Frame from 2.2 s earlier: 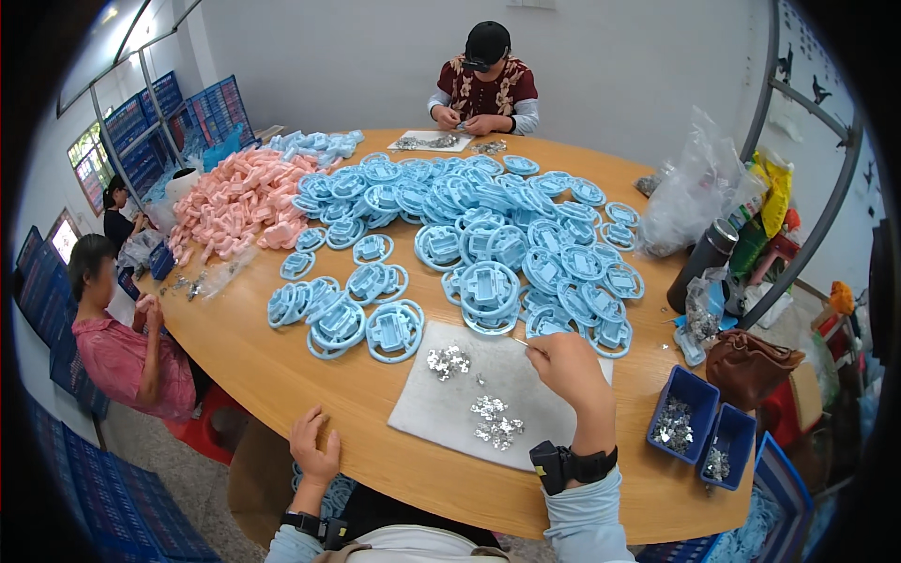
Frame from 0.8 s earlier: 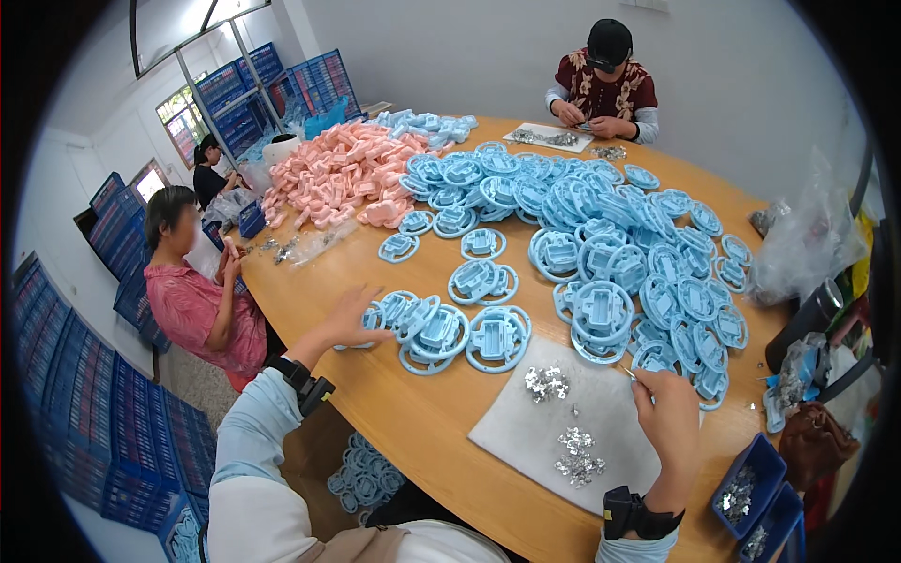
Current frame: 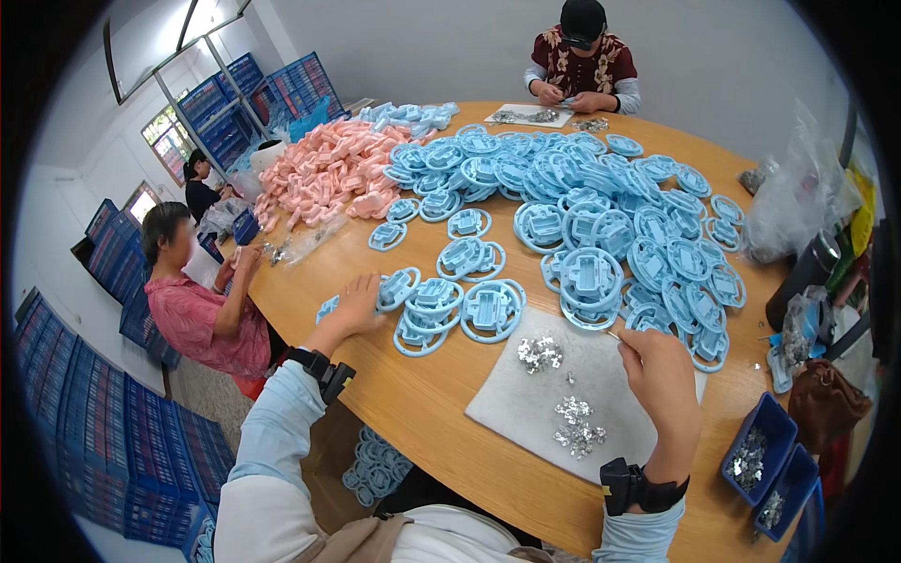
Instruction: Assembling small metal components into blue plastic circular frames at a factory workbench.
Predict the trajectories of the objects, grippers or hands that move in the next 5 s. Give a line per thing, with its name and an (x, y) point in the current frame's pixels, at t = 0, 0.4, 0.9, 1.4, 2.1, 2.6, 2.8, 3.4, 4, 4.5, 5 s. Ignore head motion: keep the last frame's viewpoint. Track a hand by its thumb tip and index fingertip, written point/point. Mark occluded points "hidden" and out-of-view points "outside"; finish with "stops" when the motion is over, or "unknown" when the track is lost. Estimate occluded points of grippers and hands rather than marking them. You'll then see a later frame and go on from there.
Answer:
thin metal tweezers: (614, 335) (612, 331) (621, 330) (616, 330) (614, 333) (624, 339) (628, 344) (625, 345) (636, 351) (625, 337) (628, 330)
stack of blue round frames: (429, 311) (434, 307) (432, 306) (415, 325) stops
pair of blue round frames: (491, 310) (491, 310) (491, 310) (482, 324) (467, 348) stops
small bunch of blue round frames: (469, 259) (469, 259) (469, 259) (469, 259) (467, 270) (465, 295) stops
blue round frame: (469, 224) (469, 224) (469, 224) (469, 224) (469, 224) (469, 227) (465, 246) stops
pair of blue round frames: (439, 204) (439, 204) (439, 204) (439, 204) (439, 204) (439, 204) (439, 204) (439, 204) (440, 212) (417, 249) (417, 245)
left hand: (387, 312)/(380, 272) (429, 335)/(404, 279) (468, 353)/(471, 304) (505, 310)/(498, 283) (497, 308)/(484, 288) (487, 264)/(471, 243) (460, 256)/(452, 238) (405, 247)/(395, 230) (454, 211)/(426, 191) (426, 249)/(426, 213) (541, 232)/(519, 213)

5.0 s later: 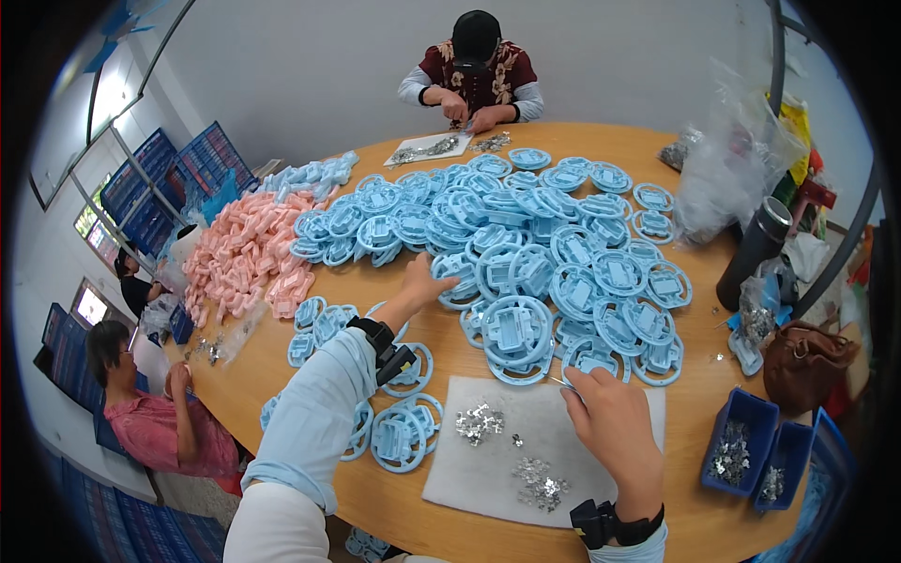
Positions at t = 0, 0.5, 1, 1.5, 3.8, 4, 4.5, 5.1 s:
thin metal tweezers: (562, 383) (556, 383) (558, 380) (568, 375) (596, 364) stops
small stack of blue round frames: (455, 277) (378, 314) hidden hidden (402, 389) (402, 389) (402, 389) hidden
small stack of blue round frames: (517, 329) (517, 329) (517, 329) (517, 329) (520, 351) (524, 340) (532, 342) (308, 372)
left hand: (456, 279)/(431, 263) (364, 293)/(368, 296) (444, 296)/(435, 274) (439, 288)/(418, 256) (488, 342)/(488, 337) (493, 318)/(495, 325) (510, 315)/(505, 310) (277, 345)/(279, 335)
right hand: (567, 396)/(572, 380) (565, 396)/(571, 382) (566, 394)/(573, 382) (573, 392)/(580, 380) (601, 376)/(607, 363) stops

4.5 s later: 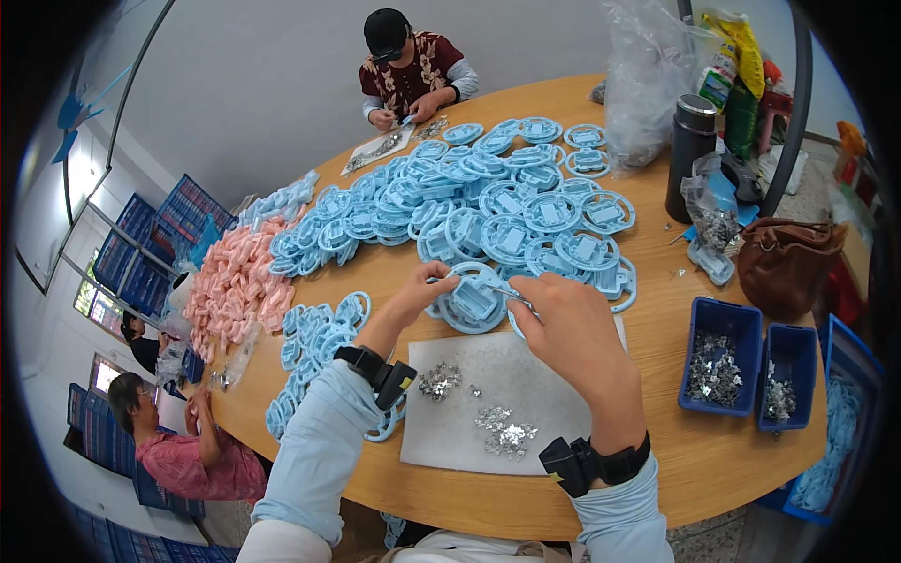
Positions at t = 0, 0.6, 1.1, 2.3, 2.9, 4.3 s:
thin metal tweezers: (508, 293) (517, 297) (516, 299) (512, 296) (527, 289) (527, 291)
small stack of blue round frames: (472, 296) (296, 370) hidden hidden hidden (292, 370)
small stack of blue round frames: hidden (454, 305) (454, 305) (457, 307) (318, 304) (333, 355)
left hand: (456, 278)/(453, 275) (269, 354)/(270, 346) (433, 262)/(433, 264) (480, 301)/(449, 286) (314, 277)/(323, 277) (452, 248)/(434, 250)

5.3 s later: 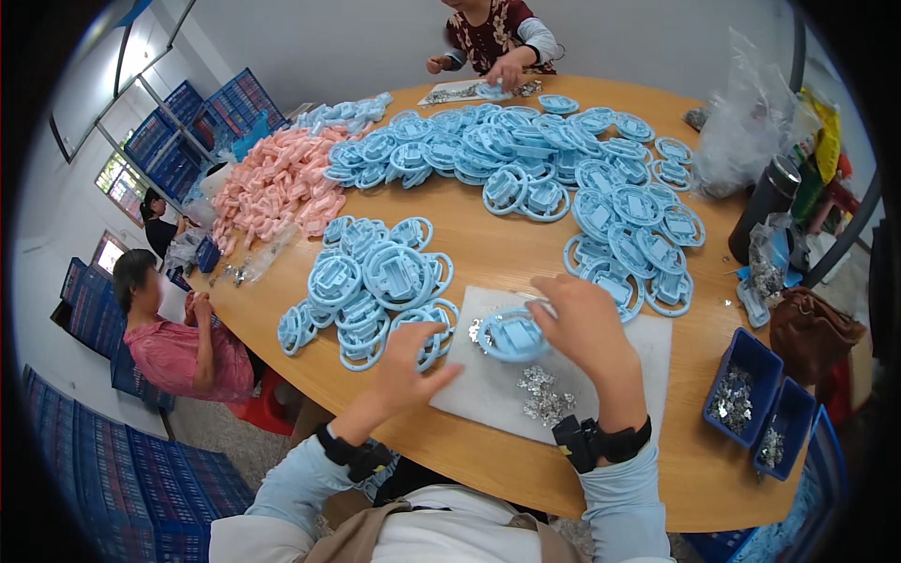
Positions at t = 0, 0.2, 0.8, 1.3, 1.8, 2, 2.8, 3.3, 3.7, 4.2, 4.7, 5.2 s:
thin metal tweezers: (553, 286) (541, 290) (632, 265) hidden hidden hidden hidden hidden hidden hidden (519, 306) hidden
blue round frame: (514, 335) (516, 318) (378, 314) (386, 329) (393, 330) stops
handful of blue round frames: (610, 291) (610, 291) (610, 291) (610, 291) (611, 285) (636, 272) (401, 280) (401, 280) (401, 280) hidden hidden hidden
handful of blue round frames: hidden hidden hidden (633, 249) (633, 249) (633, 249) (633, 249) (597, 205) (451, 196) (365, 287) stops
left hand: (452, 361)/(442, 325) (513, 359)/(506, 311) (370, 331)/(373, 318) (398, 376)/(400, 370) (397, 379)/(390, 364) (422, 381)/(395, 338) (425, 371)/(384, 313) (420, 372)/(381, 320) (419, 367)/(372, 318) (414, 354)/(365, 296) unknown
right hand: (532, 309)/(541, 299) (545, 299)/(553, 286) (623, 270)/(631, 254) (627, 288)/(637, 260) (599, 325)/(612, 298) (623, 304)/(628, 279) (481, 265)/(497, 239) (595, 232)/(606, 217) (514, 193)/(521, 197) (393, 282)/(409, 264) (504, 328)/(513, 319) (609, 286)/(627, 260)

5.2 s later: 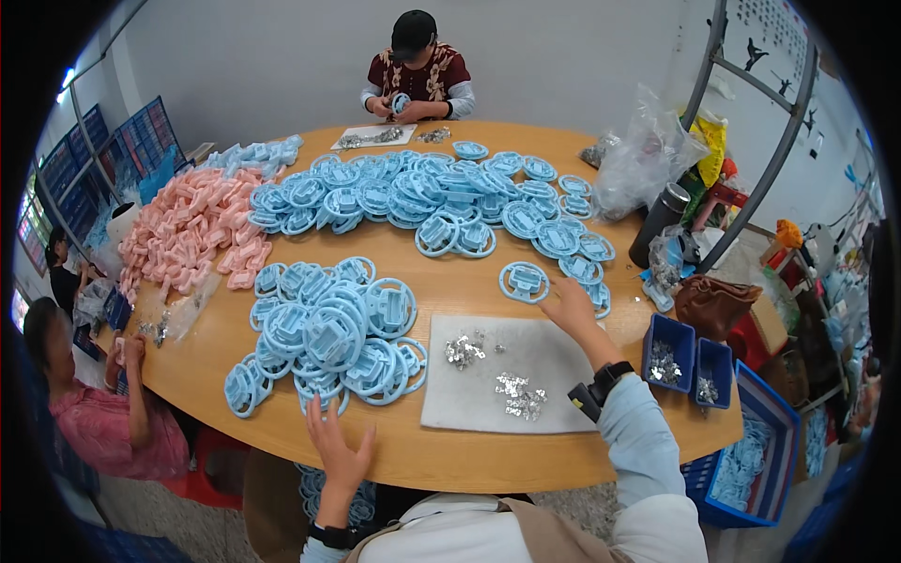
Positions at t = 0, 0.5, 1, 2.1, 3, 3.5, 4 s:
thin metal tweezers: hidden hidden hidden hidden (529, 322) (548, 363) (562, 396)
white felt mat: (515, 373) (515, 373) (515, 373) (515, 373) (515, 373) (523, 372) (530, 356)
blue round frame: (524, 281) (514, 282) (513, 290) (321, 384) (276, 322) hidden hidden
blue round frame: (580, 269) (580, 269) (580, 269) (573, 265) (488, 341) (417, 399) (440, 414)
left hand: (370, 431)/(335, 402) (378, 427)/(360, 402) (444, 384)/(435, 362) (313, 393)/(314, 381) (286, 321)/(264, 306) (406, 401)/(399, 384) (424, 395)/(427, 393)
right hand: (541, 303)/(552, 280) (509, 299)/(522, 269) (507, 300)/(521, 272) (588, 270)/(589, 277) (515, 336)/(509, 346) (474, 411)/(477, 393) (557, 420)/(563, 394)

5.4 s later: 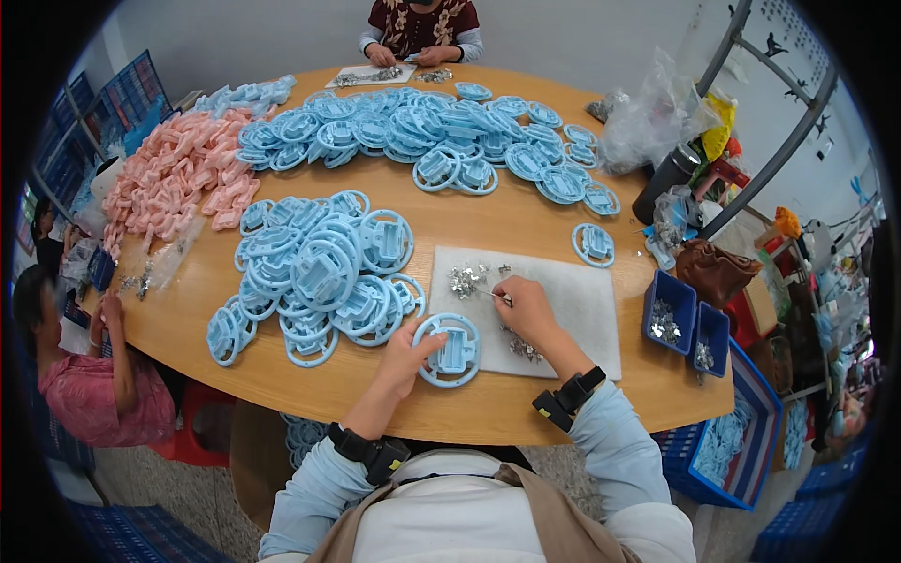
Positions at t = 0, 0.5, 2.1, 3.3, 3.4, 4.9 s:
thin metal tweezers: (496, 296) (459, 328) (465, 327) (487, 346) (474, 348) (471, 332)
blue round frame: (446, 349) (451, 351) (449, 350) (450, 360) (448, 375) (448, 347)
left hand: (445, 335)/(441, 324) (447, 335)/(449, 325) (447, 338)/(445, 329) (446, 360)/(451, 345) (450, 367)/(455, 351) (442, 343)/(442, 327)
right hand: (496, 297)/(497, 292) (463, 333)/(454, 322) (465, 335)/(463, 310) (472, 354)/(463, 337) (474, 353)/(464, 336) (466, 345)/(459, 316)

